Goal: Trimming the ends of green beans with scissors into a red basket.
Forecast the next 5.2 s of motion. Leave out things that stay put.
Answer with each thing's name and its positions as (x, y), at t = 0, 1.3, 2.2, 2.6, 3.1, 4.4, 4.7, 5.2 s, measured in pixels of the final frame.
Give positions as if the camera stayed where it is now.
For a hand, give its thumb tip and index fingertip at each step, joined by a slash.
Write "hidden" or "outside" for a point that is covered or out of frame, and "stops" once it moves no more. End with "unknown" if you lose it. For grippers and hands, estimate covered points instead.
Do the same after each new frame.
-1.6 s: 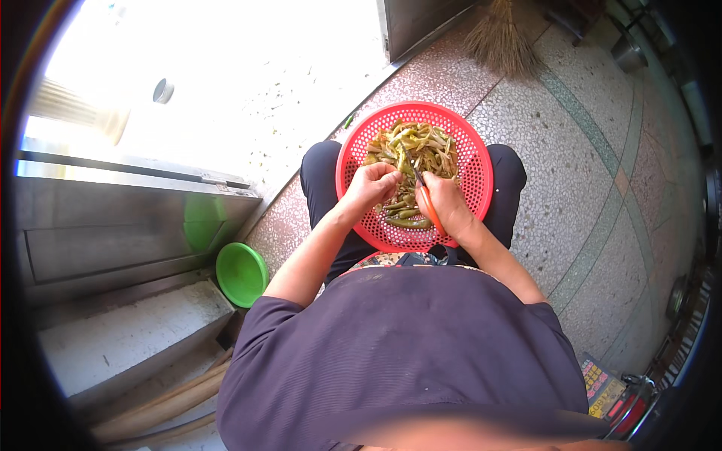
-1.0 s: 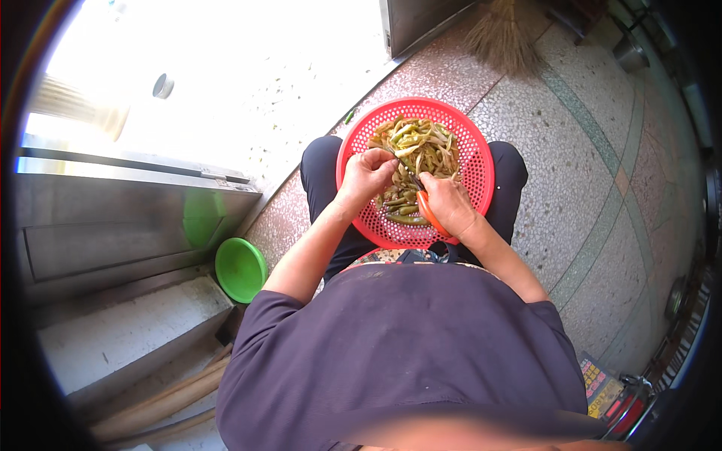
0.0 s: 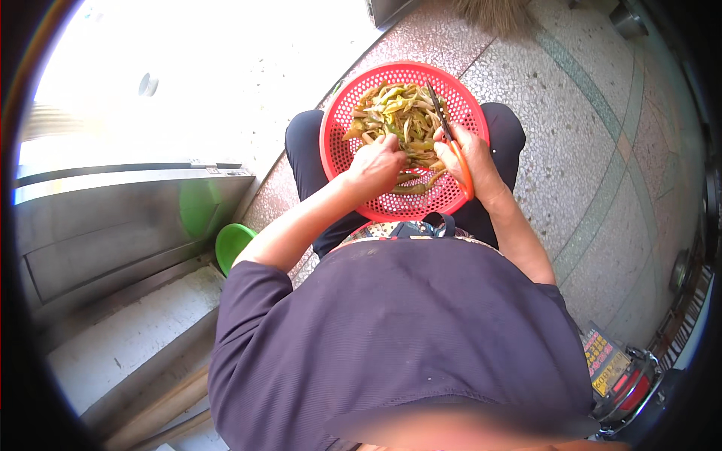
orange-handled scissors: (452, 142) (420, 162) (438, 145) (449, 141) (441, 146) (421, 167) stops
green bean pod: hidden hidden hidden hidden hidden (366, 114) (390, 124) (393, 124)
left hand: (398, 165)/(401, 156) (390, 133)/(390, 138) (328, 101)/(320, 89) (370, 149)/(371, 145) (367, 129)/(368, 128) (360, 126)/(357, 119) (386, 134)/(389, 128) (389, 133)/(389, 132)
right hand: (439, 145)/(441, 139) (424, 157)/(426, 153) (430, 147)/(435, 143) (438, 145)/(441, 140) (431, 150)/(433, 144) (415, 172)/(418, 161) (419, 160)/(418, 145) (421, 159)/(421, 147)

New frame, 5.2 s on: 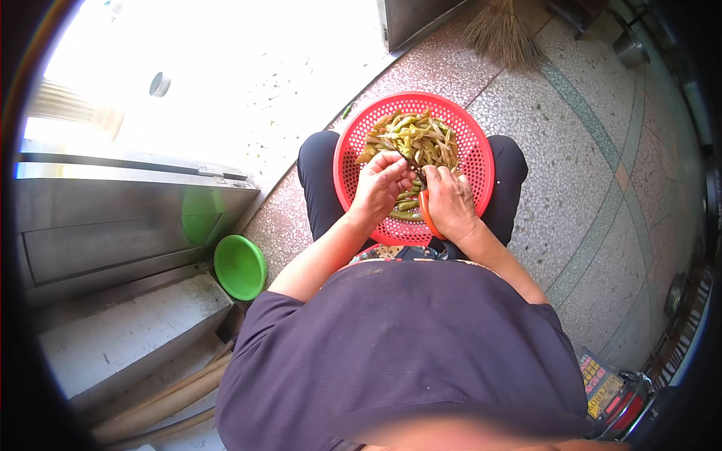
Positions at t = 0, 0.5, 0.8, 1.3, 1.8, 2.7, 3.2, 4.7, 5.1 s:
orange-handled scissors: (424, 192) (431, 187) (431, 189) (429, 190) (472, 151) (470, 165) (453, 184) (424, 186) (421, 189)
green bean pod: (405, 151) (404, 149) (394, 145) (383, 144) hidden hidden hidden hidden hidden
green bean pod: hidden hidden hidden hidden hidden hidden (404, 166) (403, 153) (396, 151)
left hand: (401, 160)/(401, 158) (399, 154)/(400, 159) (391, 148)/(391, 151) (384, 149)/(384, 149) (270, 115)/(262, 106) (404, 216)/(394, 210) (403, 166)/(402, 163) (404, 163)/(406, 152) (398, 159)/(398, 154)
right hand: (429, 186)/(429, 175) (431, 188)/(432, 180) (430, 194)/(429, 180) (418, 202)/(416, 198) (451, 159)/(449, 156) (455, 169)/(453, 164) (446, 174)/(446, 163) (428, 180)/(430, 175) (427, 183)/(428, 175)

